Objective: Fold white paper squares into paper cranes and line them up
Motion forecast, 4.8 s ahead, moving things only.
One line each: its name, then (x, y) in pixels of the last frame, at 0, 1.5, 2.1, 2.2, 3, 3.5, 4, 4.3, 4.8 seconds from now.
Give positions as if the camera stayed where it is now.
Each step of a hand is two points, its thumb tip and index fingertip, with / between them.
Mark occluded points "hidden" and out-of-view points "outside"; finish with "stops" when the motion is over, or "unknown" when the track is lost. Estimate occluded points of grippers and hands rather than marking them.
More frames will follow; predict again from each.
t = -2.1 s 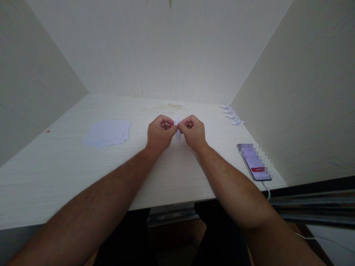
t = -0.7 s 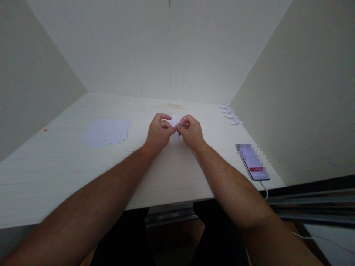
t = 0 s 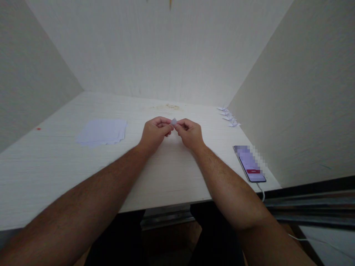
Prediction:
white paper crane: (174, 122) (175, 134) (174, 134) (175, 135) (175, 135) (173, 129) (174, 129) stops

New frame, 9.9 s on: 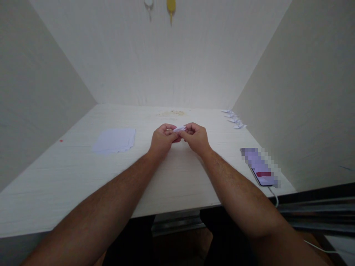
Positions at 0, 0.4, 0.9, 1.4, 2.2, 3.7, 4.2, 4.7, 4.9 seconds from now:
right hand: (179, 132)/(182, 131) (179, 131)/(181, 131) (181, 129)/(188, 127) (183, 129)/(188, 128) (183, 129)/(186, 128) (180, 133)/(182, 132) stops

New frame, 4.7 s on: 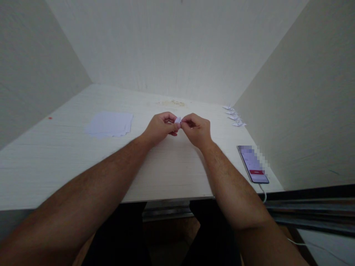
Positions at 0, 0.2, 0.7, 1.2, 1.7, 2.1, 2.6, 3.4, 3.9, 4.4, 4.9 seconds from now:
right hand: (183, 122)/(183, 124) (181, 121)/(182, 123) (181, 122)/(182, 123) (180, 121)/(182, 122) (181, 123)/(181, 124) (174, 124)/(179, 131) (174, 126)/(180, 132) (172, 127)/(178, 133) (174, 126)/(182, 134) (180, 120)/(183, 121) (182, 119)/(186, 120)

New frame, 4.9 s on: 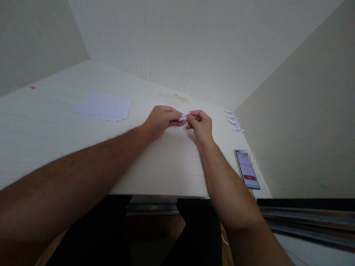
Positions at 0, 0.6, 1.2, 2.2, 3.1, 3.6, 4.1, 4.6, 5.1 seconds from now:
left hand: (184, 116)/(182, 117) (183, 119)/(181, 117) (180, 118)/(179, 120) (180, 120)/(178, 119) (181, 118)/(179, 123) (184, 119)/(179, 123) (180, 115)/(175, 121) (183, 113)/(176, 117) (180, 112)/(176, 115)
right hand: (186, 114)/(189, 115) (181, 116)/(186, 118) (182, 121)/(185, 117) (185, 121)/(182, 119) (182, 117)/(184, 123) (183, 123)/(183, 129) (189, 124)/(188, 129) (186, 116)/(187, 120) (177, 118)/(184, 119)

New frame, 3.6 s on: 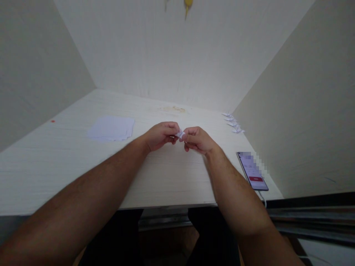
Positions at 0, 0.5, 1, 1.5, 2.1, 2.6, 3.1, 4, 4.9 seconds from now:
white paper crane: (181, 134) (180, 134) (181, 127) (179, 125) (178, 126) (181, 126) (178, 127) stops
left hand: (182, 131)/(178, 135) (178, 129)/(174, 134) (180, 126)/(175, 130) (178, 124)/(175, 128) (179, 127)/(177, 120) (178, 126)/(179, 126) (178, 124)/(177, 124) (180, 124)/(176, 127) (177, 124)/(173, 130)
right hand: (181, 135)/(183, 140) (187, 136)/(187, 139) (183, 128)/(186, 131) (176, 130)/(183, 130) (180, 128)/(183, 132) (179, 128)/(182, 132) (180, 127)/(183, 131) (181, 127)/(183, 131) (184, 130)/(184, 134)

